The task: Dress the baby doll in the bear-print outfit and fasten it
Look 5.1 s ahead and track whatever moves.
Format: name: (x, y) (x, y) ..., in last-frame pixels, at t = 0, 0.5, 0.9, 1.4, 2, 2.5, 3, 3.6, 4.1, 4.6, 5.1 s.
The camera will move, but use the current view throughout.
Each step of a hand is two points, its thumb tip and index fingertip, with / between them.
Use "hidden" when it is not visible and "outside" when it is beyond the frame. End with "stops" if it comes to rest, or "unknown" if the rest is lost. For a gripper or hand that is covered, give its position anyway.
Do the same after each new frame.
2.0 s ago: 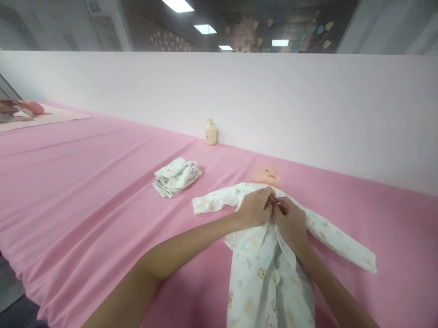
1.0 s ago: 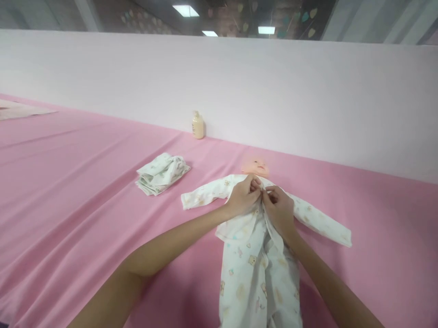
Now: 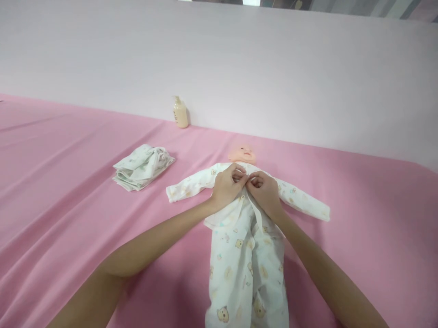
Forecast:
white bear-print baby shirt: (245, 195) (246, 195) (246, 196) (246, 196) (246, 196) (246, 196) (246, 195) (247, 196) (247, 199) (247, 205) (244, 204)
left hand: (246, 177)/(246, 174) (246, 177)/(240, 173) (242, 195)/(238, 202) (246, 197)/(244, 204) (248, 199)/(244, 204) (248, 200)/(249, 203) (250, 192)/(251, 194) (247, 194)/(248, 187) (246, 197)/(249, 192) (244, 203)/(246, 200) (242, 199)/(243, 196)
right hand: (247, 180)/(247, 181) (250, 178)/(259, 187) (251, 195)/(259, 201) (257, 209)/(265, 218) (258, 198)/(256, 206) (261, 202)/(261, 208) (254, 197)/(251, 200) (248, 198)/(247, 193) (253, 196)/(251, 194) (250, 205)/(244, 203) (247, 206)/(241, 206)

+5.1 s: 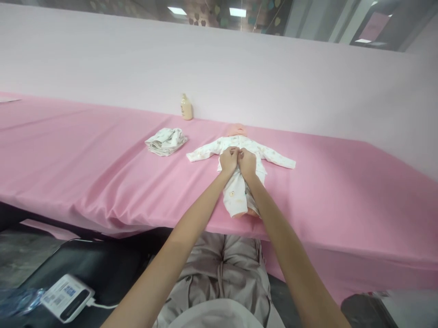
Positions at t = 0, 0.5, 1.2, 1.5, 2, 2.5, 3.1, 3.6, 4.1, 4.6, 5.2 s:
left hand: (238, 148)/(239, 150) (239, 150)/(242, 153) (238, 151)/(240, 152) (236, 153)/(234, 149) (238, 153)/(235, 151) (238, 153)/(235, 153) (238, 154)/(237, 153) (239, 154)/(239, 154) (221, 154)/(222, 154) stops
right hand: (241, 152)/(238, 155) (244, 152)/(241, 153) (241, 153)/(239, 152) (241, 153)/(239, 153) (244, 152)/(243, 153) (242, 152)/(241, 153) (244, 152)/(242, 153) (241, 153)/(237, 152) (267, 163)/(263, 161) (263, 165)/(259, 162) (263, 164)/(259, 162)

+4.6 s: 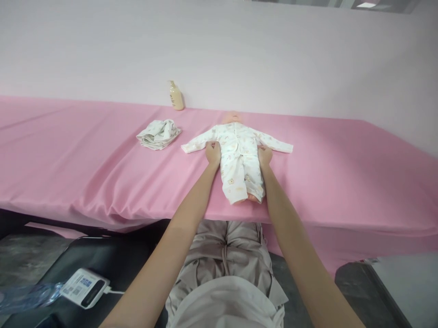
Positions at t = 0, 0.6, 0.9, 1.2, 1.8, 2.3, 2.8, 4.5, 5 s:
left hand: (217, 143)/(218, 144) (216, 142)/(218, 144) (216, 142)/(218, 144) (216, 142)/(218, 144) (216, 142)/(218, 144) (216, 142)/(218, 144) (215, 140)/(217, 141) (232, 122)/(233, 124) (234, 120)/(234, 124)
right hand: (260, 151)/(255, 148) (260, 151)/(255, 149) (259, 151)/(255, 149) (259, 151)/(255, 148) (259, 150)/(255, 149) (259, 151)/(255, 149) (261, 147)/(257, 146) (235, 123)/(236, 125) (237, 123)/(237, 124)

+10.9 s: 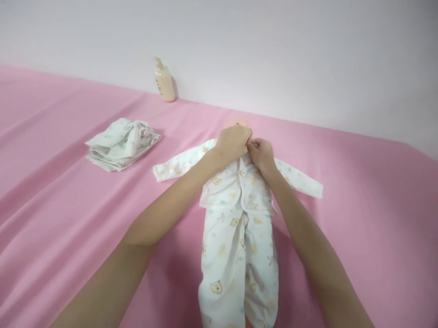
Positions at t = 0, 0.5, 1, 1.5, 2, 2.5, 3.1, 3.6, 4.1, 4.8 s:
left hand: (240, 144)/(246, 146) (241, 143)/(247, 144) (242, 142)/(248, 143) (242, 141)/(247, 143) (242, 141)/(248, 142) (242, 141)/(248, 142) (243, 140)/(249, 141) (245, 140)/(249, 141) (241, 141)/(249, 141) (244, 143)/(256, 134)

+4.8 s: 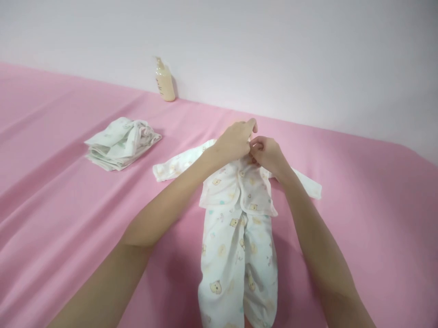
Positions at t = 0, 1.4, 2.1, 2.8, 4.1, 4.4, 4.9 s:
left hand: (244, 144)/(256, 135) (242, 152)/(254, 140) (245, 149)/(252, 144) (232, 168)/(244, 164) (235, 172)/(245, 163) (231, 173)/(243, 166) (230, 175)/(244, 167)
right hand: (250, 151)/(247, 151) (250, 156)/(250, 144) (256, 153)/(248, 145) (240, 171)/(245, 177) (250, 173)/(242, 169) (250, 175)/(251, 180) (250, 180)/(256, 184)

